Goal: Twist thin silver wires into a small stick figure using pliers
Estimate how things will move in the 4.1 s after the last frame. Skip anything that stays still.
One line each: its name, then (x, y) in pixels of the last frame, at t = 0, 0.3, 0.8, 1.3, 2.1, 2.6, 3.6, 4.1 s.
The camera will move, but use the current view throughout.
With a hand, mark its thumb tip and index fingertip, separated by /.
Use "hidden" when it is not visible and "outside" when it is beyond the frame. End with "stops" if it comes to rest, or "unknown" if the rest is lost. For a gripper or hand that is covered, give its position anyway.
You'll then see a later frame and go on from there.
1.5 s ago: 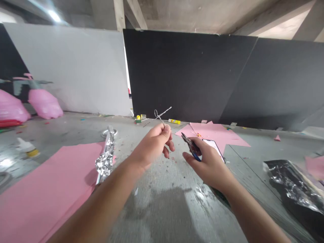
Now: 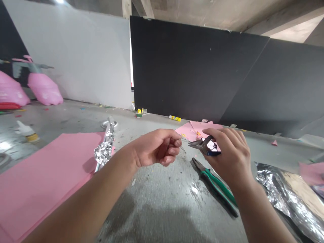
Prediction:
silver wire stick figure: hidden (176, 118) (159, 134) (157, 152) (169, 154) (147, 183) (145, 240) (143, 227)
small blue-handled pliers: (205, 145) (207, 144) (202, 142) (195, 148) (183, 194) (180, 205) (180, 205) (188, 198)
left hand: (182, 137)/(174, 145) (185, 131)/(179, 144) (185, 128)/(185, 131) (172, 131)/(180, 133) (187, 150)/(184, 153) (171, 195)/(167, 203) (168, 204)/(173, 204) (162, 193)/(167, 195)
right hand: (209, 141)/(203, 134) (207, 143)/(204, 136) (198, 147)/(196, 142) (187, 159)/(186, 153) (178, 204)/(180, 183) (187, 199)/(185, 201) (188, 203)/(186, 203) (190, 205)/(192, 199)

